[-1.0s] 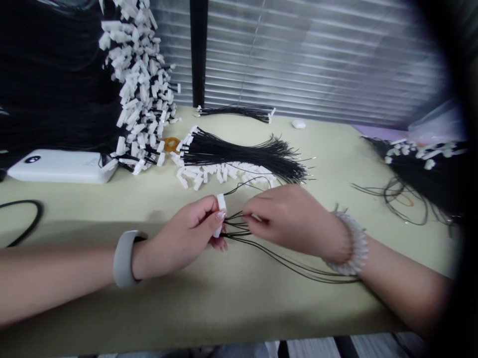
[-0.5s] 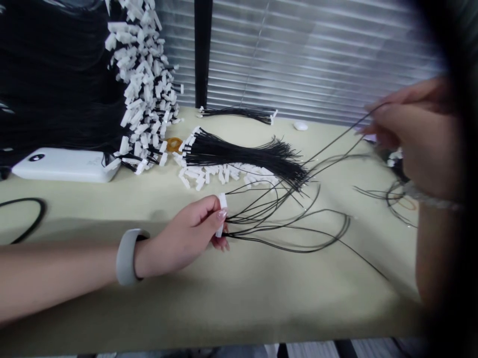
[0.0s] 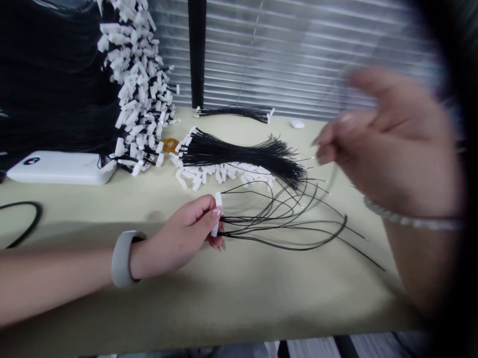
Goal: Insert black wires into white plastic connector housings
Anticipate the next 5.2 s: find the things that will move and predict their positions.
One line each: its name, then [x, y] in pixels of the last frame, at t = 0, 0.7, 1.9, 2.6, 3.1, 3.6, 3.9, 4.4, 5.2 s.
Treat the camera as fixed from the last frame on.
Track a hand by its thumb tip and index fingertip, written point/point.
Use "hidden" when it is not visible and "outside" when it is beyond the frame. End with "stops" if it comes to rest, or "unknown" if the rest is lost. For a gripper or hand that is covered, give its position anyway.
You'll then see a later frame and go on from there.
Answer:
white connector housing with black wires: [217, 214] [219, 215] [206, 202] [215, 207] [214, 207] [216, 210] [217, 211] stops
left hand: [222, 210]/[219, 224] [223, 210]/[222, 224] [209, 193]/[210, 205] [219, 203]/[220, 215] [218, 201]/[217, 216] [219, 204]/[219, 219] [220, 207]/[220, 221] [221, 207]/[220, 222] [224, 210]/[220, 226]
right hand: [316, 137]/[310, 108] [251, 200]/[248, 207] unknown

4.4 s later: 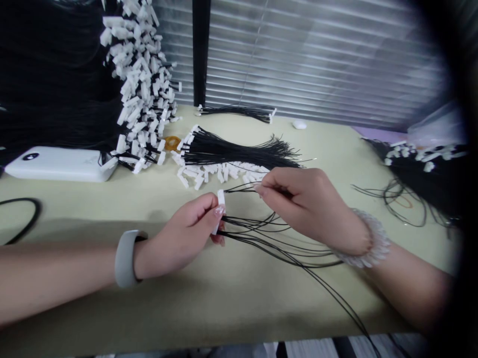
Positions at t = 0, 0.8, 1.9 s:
right hand: [263, 191]/[271, 203] [255, 193]/[261, 210] [254, 218]/[254, 224]

